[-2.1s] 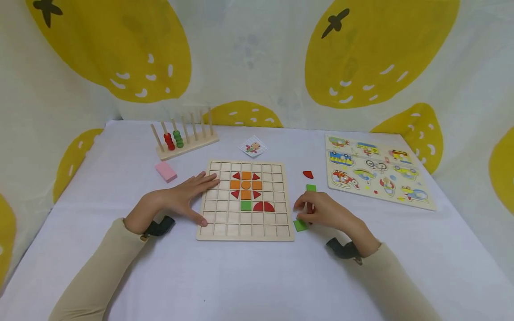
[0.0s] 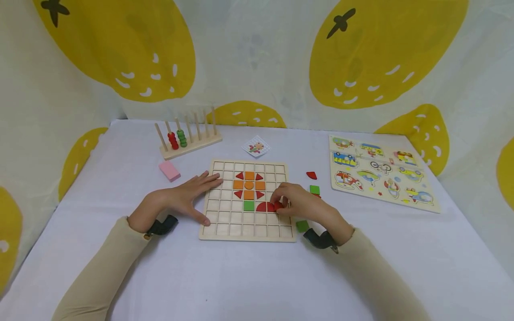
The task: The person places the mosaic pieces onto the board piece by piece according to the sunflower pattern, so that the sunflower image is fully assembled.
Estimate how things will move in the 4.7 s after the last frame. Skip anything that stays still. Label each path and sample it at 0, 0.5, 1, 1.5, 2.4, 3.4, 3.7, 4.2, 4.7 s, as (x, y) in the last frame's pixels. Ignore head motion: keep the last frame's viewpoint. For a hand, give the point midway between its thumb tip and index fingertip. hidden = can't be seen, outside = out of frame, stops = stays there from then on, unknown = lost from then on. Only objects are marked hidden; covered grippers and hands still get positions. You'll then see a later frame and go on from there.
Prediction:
red quarter-circle tile: (278, 205) (252, 209) (237, 205) stops
red quarter-circle tile: (312, 176) (312, 176) (312, 176) (312, 176) (312, 176) (313, 176) (313, 176) (309, 179) (300, 183)
right hand: (278, 210) (252, 214) (240, 209) (241, 210) (258, 204) (307, 182) (312, 180) (311, 182) (307, 185)

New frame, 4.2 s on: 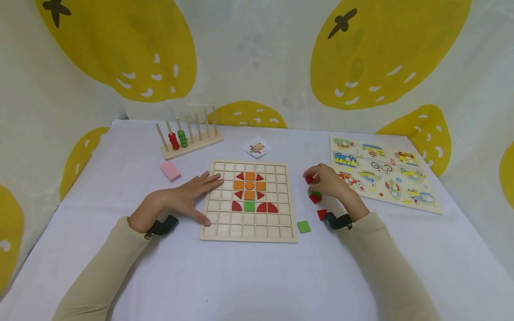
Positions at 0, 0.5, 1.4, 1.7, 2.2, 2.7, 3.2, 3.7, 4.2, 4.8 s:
red quarter-circle tile: (310, 179) (301, 183) (268, 188) (251, 194) (228, 203) stops
right hand: (312, 182) (308, 185) (274, 192) (257, 198) (236, 205) (230, 207) (230, 208) (242, 209) (269, 205) (294, 212)

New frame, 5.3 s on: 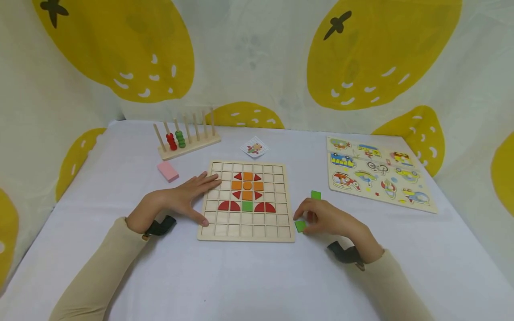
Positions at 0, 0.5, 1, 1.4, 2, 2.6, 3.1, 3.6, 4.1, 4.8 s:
green square tile: (300, 226) (302, 226) (291, 226) (272, 224) (250, 218) stops
right hand: (305, 227) (307, 229) (295, 230) (274, 228) (254, 225) (251, 223) (261, 219) (287, 213) (310, 208) (313, 208)

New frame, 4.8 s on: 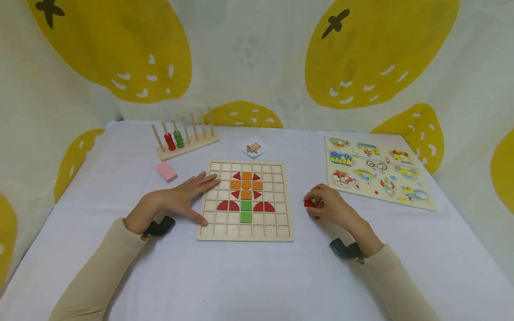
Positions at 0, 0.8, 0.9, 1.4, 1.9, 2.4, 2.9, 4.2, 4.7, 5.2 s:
red quarter-circle tile: (309, 203) (299, 205) (299, 205) (299, 207) (296, 207) (275, 215) (258, 217) stops
right hand: (312, 207) (308, 206) (307, 207) (303, 209) (300, 210) (278, 218) (261, 220) (290, 214) (316, 216) (323, 219)

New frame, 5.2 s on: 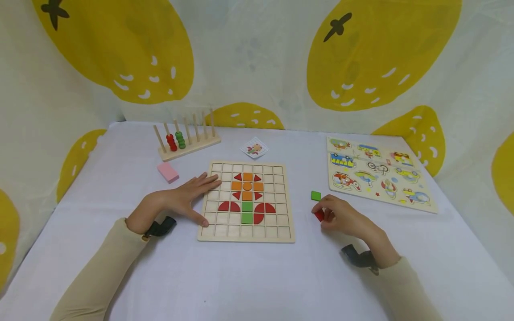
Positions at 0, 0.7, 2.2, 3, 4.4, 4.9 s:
red quarter-circle tile: (320, 215) (313, 217) (255, 220) (234, 217) stops
right hand: (324, 220) (318, 219) (256, 225) (241, 226) (273, 215) (303, 206)

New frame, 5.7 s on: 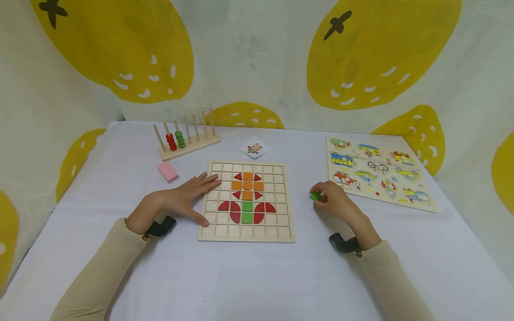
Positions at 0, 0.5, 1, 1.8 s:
green square tile: (316, 196) (312, 197) (304, 200) (272, 218)
right hand: (319, 199) (314, 199) (307, 202) (274, 221)

